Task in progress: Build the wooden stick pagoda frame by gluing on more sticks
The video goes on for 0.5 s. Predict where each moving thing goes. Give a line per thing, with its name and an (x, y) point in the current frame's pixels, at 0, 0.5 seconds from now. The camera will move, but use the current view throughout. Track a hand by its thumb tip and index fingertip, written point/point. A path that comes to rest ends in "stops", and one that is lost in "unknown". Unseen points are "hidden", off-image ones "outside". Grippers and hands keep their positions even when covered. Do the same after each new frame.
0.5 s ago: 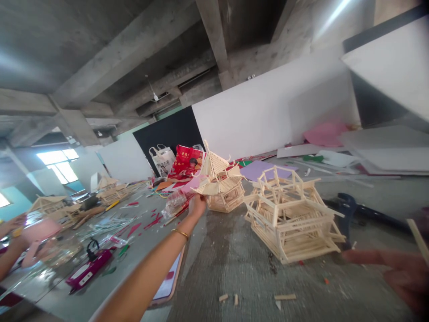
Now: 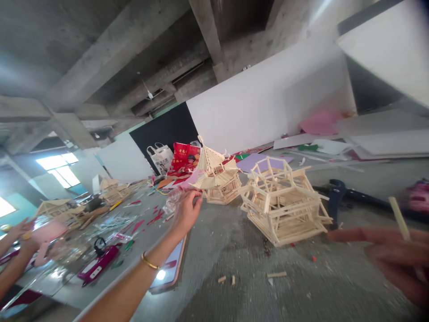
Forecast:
left hand: (200, 199)/(201, 197) (231, 194)/(235, 189)

